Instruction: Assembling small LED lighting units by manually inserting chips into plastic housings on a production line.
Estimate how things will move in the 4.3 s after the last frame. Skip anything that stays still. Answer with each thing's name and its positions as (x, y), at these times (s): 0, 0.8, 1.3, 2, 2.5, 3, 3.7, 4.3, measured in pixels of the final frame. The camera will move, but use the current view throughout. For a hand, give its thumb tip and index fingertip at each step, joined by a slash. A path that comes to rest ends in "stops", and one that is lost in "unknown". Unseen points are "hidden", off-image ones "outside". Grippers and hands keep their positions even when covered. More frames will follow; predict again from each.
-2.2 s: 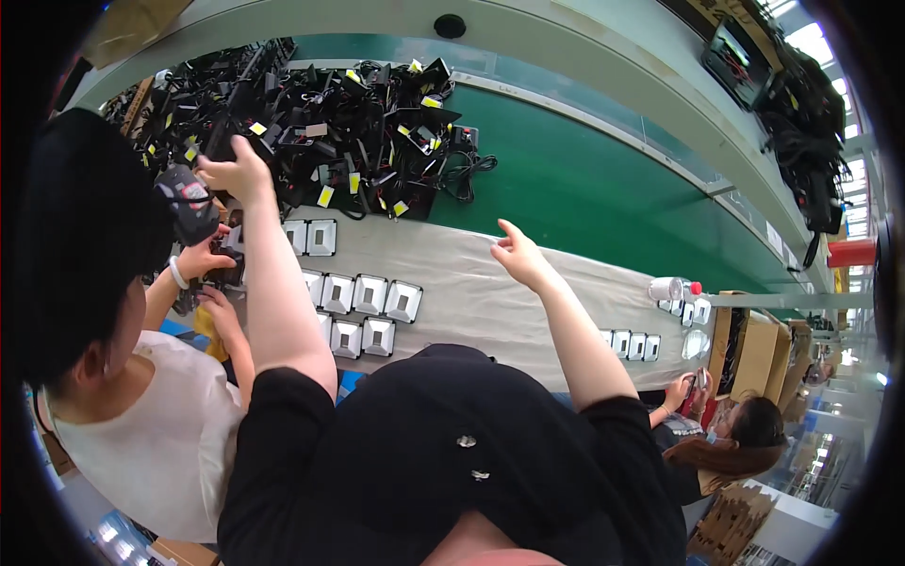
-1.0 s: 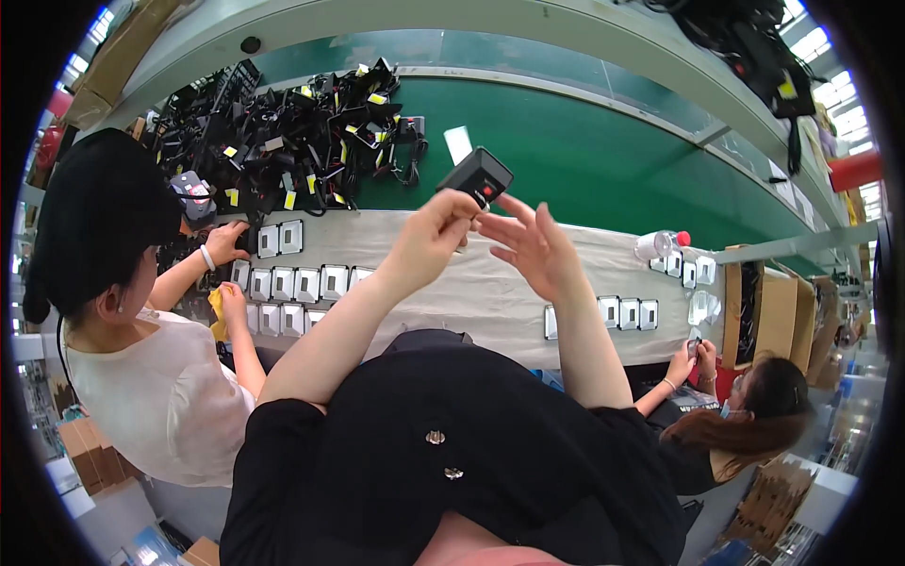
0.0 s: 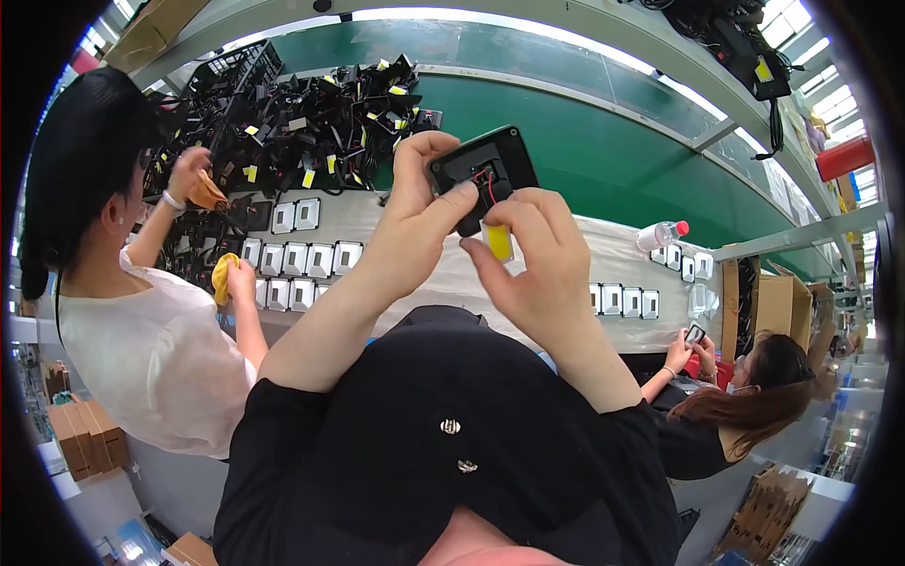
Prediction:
black lamp housing with wired LED chip: (484, 177) (439, 170) (403, 164) (413, 178) (438, 185) (450, 188) (455, 158) (535, 195)
left hand: (464, 182)/(449, 142) (456, 169)/(453, 133) (426, 203)/(440, 118) (414, 229)/(439, 126) (432, 250)/(445, 140) (436, 249)/(443, 138) (429, 153)/(421, 87) (512, 186)/(507, 167)
right hand: (481, 248)/(501, 219) (491, 232)/(497, 212) (452, 208)/(463, 179) (433, 216)/(442, 183) (456, 232)/(459, 199) (453, 231)/(461, 201) (526, 195)/(536, 141) (526, 198)/(529, 163)

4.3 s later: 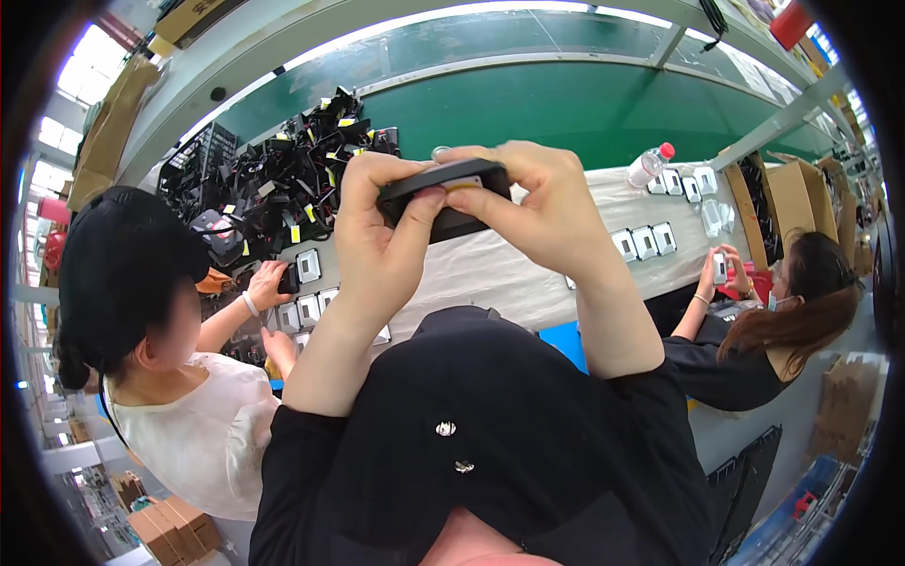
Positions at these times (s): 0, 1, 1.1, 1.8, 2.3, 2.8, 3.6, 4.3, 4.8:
black lamp housing with wired LED chip: (445, 197) (491, 170) (486, 172) (479, 189) (502, 177) (488, 208) (481, 217) (478, 182) (217, 157)
left hand: (439, 190)/(425, 174) (479, 168)/(459, 140) (477, 164)/(459, 132) (470, 172)/(454, 158) (472, 175)/(485, 140) (519, 227)/(477, 175) (477, 217)/(466, 181) (442, 193)/(424, 146) (373, 343)/(377, 330)
right hand: (459, 195)/(450, 159) (497, 165)/(495, 131) (496, 166)/(493, 131) (481, 178)/(483, 138) (484, 177)/(496, 131) (479, 206)/(487, 145) (489, 216)/(486, 161) (493, 161)/(483, 159) (229, 161)/(228, 161)

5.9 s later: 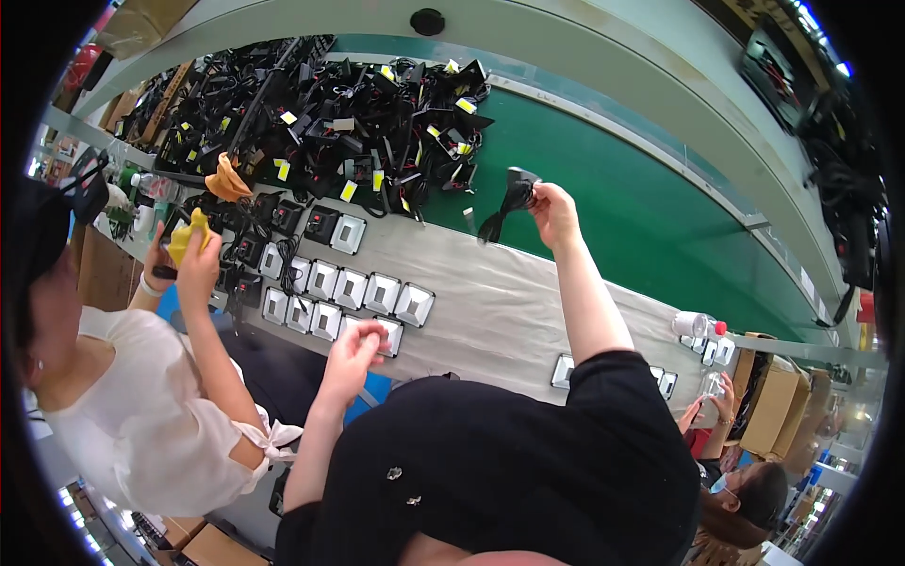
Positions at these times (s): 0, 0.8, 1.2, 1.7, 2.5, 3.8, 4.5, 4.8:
black lamp housing with wired LED chip: (520, 190) (529, 326) (547, 341) (511, 388) (556, 402) (594, 400) (599, 386) (585, 383)
left hand: (376, 335)/(382, 327) (519, 314)/(529, 277) (526, 356)/(545, 299) (495, 396)/(504, 299) (556, 406)/(579, 327) (582, 415)/(600, 360) (590, 397)/(592, 359) (579, 412)/(580, 360)
right hand: (535, 182)/(535, 189) (625, 309)/(616, 293) (507, 436)/(528, 424) (599, 425)/(608, 436) (603, 439)/(619, 451) (620, 443)/(659, 426) (610, 401)/(618, 388) (592, 393)/(596, 371)

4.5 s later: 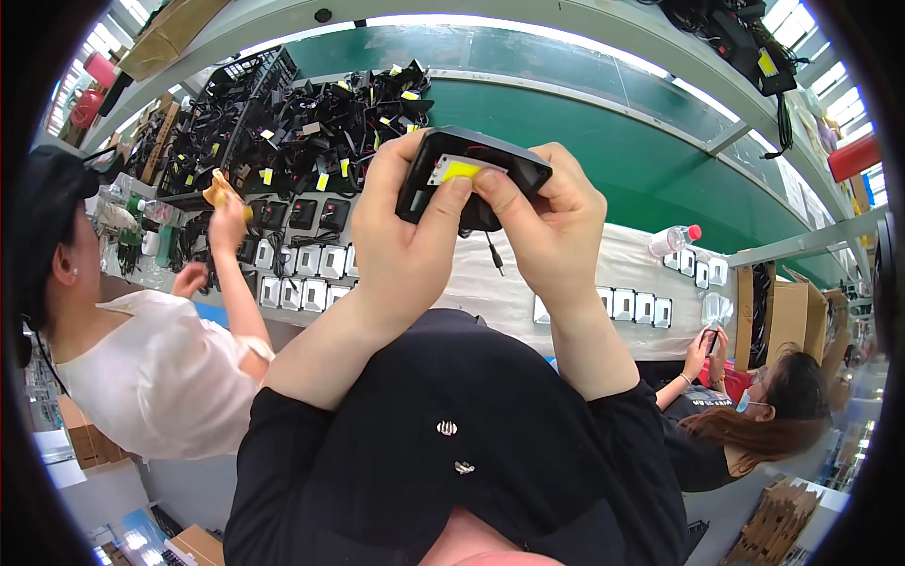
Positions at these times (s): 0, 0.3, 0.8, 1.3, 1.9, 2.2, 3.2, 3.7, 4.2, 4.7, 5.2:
black lamp housing with wired LED chip: (472, 178) (458, 178) (428, 206) (443, 214) (457, 240) (457, 221) hidden hidden hidden hidden hidden
black lamp housing with wired LED chip: hidden hidden hidden hidden hidden hidden (419, 158) (412, 162) (427, 198) (371, 205) (333, 205)
left hand: (458, 180)/(439, 141) (451, 192)/(430, 144) (426, 208)/(417, 152) (426, 205)/(437, 145) (437, 235)/(438, 173) (434, 213)/(446, 173) (292, 220)/(296, 213) (370, 173)/(380, 159) (393, 153)/(436, 154) (356, 203)/(373, 169) (340, 203)/(338, 169)
right hand: (481, 182)/(487, 172) (468, 185)/(466, 168) (452, 206)/(452, 142) (441, 205)/(431, 169) (447, 225)/(440, 196) (501, 225)/(500, 164) (427, 155)/(447, 153) (439, 172)/(436, 164) (458, 185)/(445, 168) (440, 226)/(421, 190) (395, 264)/(365, 237)

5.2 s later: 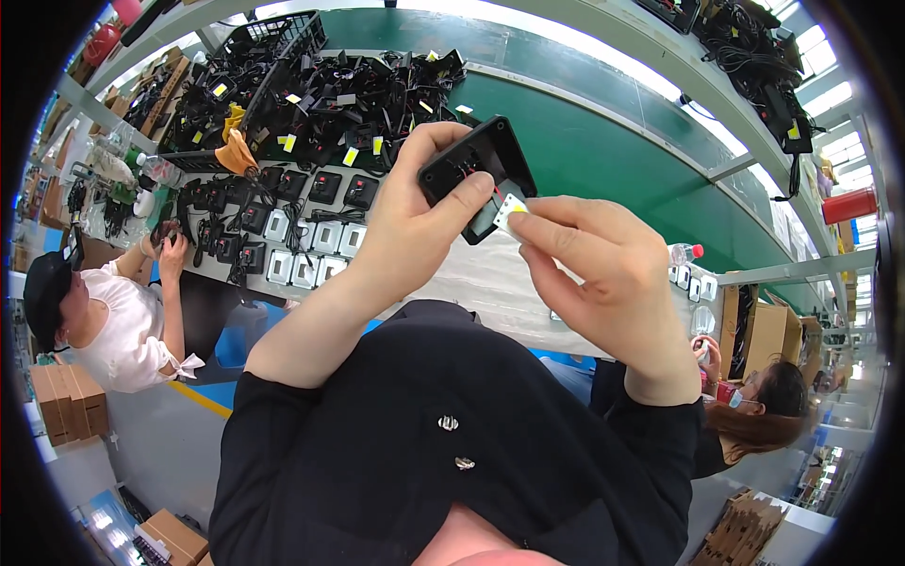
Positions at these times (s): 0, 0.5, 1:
left hand: (482, 178)/(474, 143) (469, 217)/(479, 130) (482, 237)/(485, 134)
right hand: (540, 248)/(530, 218) (511, 226)/(502, 195) (497, 235)/(486, 196)

